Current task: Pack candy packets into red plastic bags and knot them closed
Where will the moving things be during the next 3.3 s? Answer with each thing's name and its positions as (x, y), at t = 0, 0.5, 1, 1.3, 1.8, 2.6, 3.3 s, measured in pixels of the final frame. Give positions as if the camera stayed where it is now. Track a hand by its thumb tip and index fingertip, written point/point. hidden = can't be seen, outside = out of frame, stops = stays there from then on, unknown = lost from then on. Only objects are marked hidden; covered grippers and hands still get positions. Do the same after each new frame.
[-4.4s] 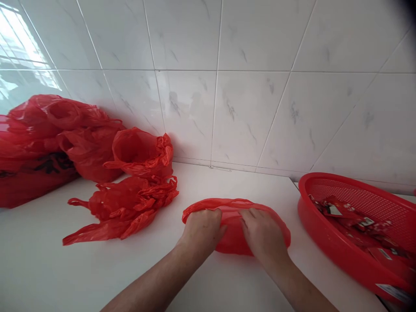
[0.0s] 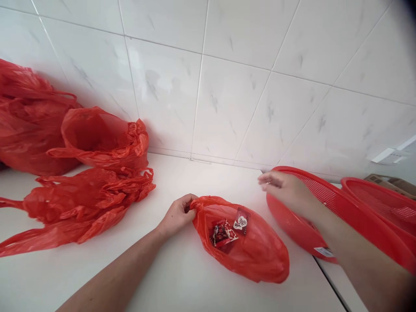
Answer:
red plastic bag: (242, 241) (240, 237) (238, 235) (238, 234) (226, 228) (215, 209) (215, 208)
red candy packet: hidden hidden (288, 193) (268, 194) (228, 247) (210, 223) hidden
left hand: (198, 211)/(202, 207) (196, 216)/(199, 210) (194, 218)/(194, 213) (196, 218)/(194, 213) (193, 213)/(192, 208) (175, 188)/(174, 185) (170, 136)/(164, 128)

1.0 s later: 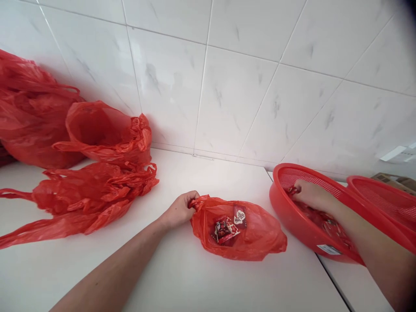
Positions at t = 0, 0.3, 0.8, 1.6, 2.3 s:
red plastic bag: (240, 231) (240, 230) (228, 223) (218, 204) (218, 203)
red candy packet: (292, 190) (273, 191) (230, 241) (212, 218) hidden
left hand: (197, 213)/(197, 208) (198, 213)/(197, 208) (196, 208)/(195, 203) (178, 183)/(177, 180) (175, 129)/(168, 121)
right hand: (294, 193)/(300, 193) (271, 197)/(271, 191) (235, 246)/(228, 237) (244, 202)/(242, 195) (292, 168)/(294, 170)

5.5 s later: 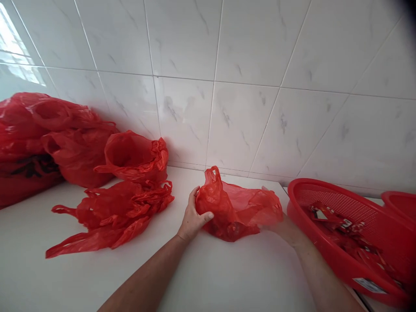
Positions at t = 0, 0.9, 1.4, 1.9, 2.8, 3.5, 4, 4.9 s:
red plastic bag: (235, 210) (231, 218) (230, 229) (233, 235) (239, 241) (234, 243) (238, 232) (238, 227)
left hand: (213, 213)/(199, 188) (204, 203)/(211, 202) (216, 210)/(219, 209) (225, 216)/(220, 203) (243, 241)/(231, 206) (230, 219)/(233, 220) (213, 206)/(218, 206) (214, 211)/(215, 215)
right hand: (254, 214)/(262, 188) (274, 195)/(266, 193) (262, 202)/(239, 206) (253, 205)/(240, 201) (237, 212)/(240, 224) (240, 223)/(234, 216) (254, 203)/(248, 198) (257, 202)/(250, 195)

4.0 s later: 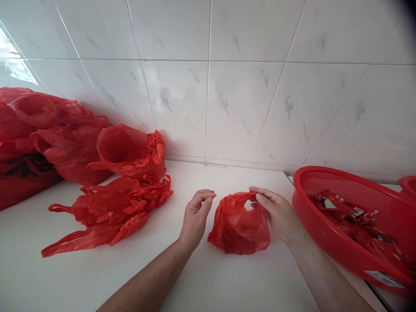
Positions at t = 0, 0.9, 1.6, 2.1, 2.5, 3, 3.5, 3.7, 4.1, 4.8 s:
red plastic bag: (239, 225) (239, 221) (233, 229) (238, 227) (236, 234) (234, 233) (222, 208) (221, 209) (226, 210) (232, 217)
left hand: (211, 199)/(217, 198) (212, 205)/(213, 208) (228, 224)/(231, 227) (232, 231)/(219, 194) (214, 211)/(218, 195) (209, 203)/(215, 196) (183, 188)/(188, 196) (182, 187)/(184, 195) (194, 191)/(199, 198) (210, 196)/(212, 211)
right hand: (256, 194)/(250, 189) (260, 193)/(252, 186) (236, 222)/(233, 222) (253, 225)/(247, 214) (247, 219)/(247, 221) (249, 215)/(246, 220) (263, 202)/(263, 207) (264, 203)/(265, 209) (273, 197)/(261, 192) (250, 198)/(248, 200)

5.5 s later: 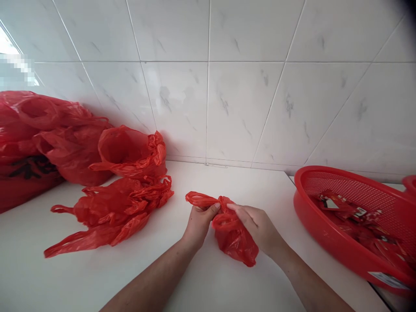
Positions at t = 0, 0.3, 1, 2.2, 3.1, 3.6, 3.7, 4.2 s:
red plastic bag: (233, 234) (231, 242) (237, 247) (235, 246) (238, 246) (244, 241) (246, 243) (242, 227)
left hand: (220, 204)/(221, 213) (231, 214)/(233, 216) (234, 224)/(228, 228) (230, 220)/(230, 223) (230, 225)/(233, 226) (228, 232)/(237, 237) (229, 234)/(239, 240) (247, 249)/(253, 246)
right hand: (239, 210)/(226, 208) (227, 222)/(222, 225) (236, 210)/(235, 229) (232, 221)/(238, 220) (239, 218)/(232, 219) (241, 219)/(242, 214) (242, 218)/(243, 212) (243, 210)/(244, 207)

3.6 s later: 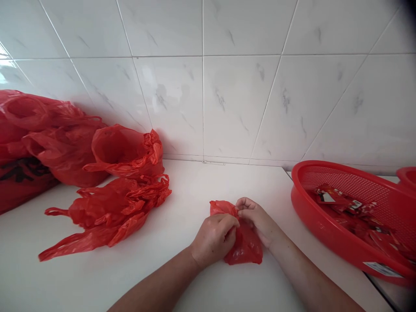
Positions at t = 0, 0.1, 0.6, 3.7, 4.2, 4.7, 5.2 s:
red plastic bag: (242, 237) (244, 239) (240, 223) hidden hidden hidden hidden
red plastic bag: (98, 206) (98, 206) (98, 206) (106, 202) (97, 189) (214, 200) (229, 211)
left hand: (226, 228)/(235, 233) (227, 231)/(237, 237) (245, 245)/(251, 242) (133, 208)/(128, 208) (82, 172)/(85, 171) (194, 181)/(192, 183) (205, 190)/(202, 195)
right hand: (239, 215)/(240, 210) (240, 214)/(241, 208) (241, 206)/(242, 204) (244, 203)/(241, 206) (243, 203)/(240, 206) (233, 211)/(234, 201) (237, 204)/(235, 203)

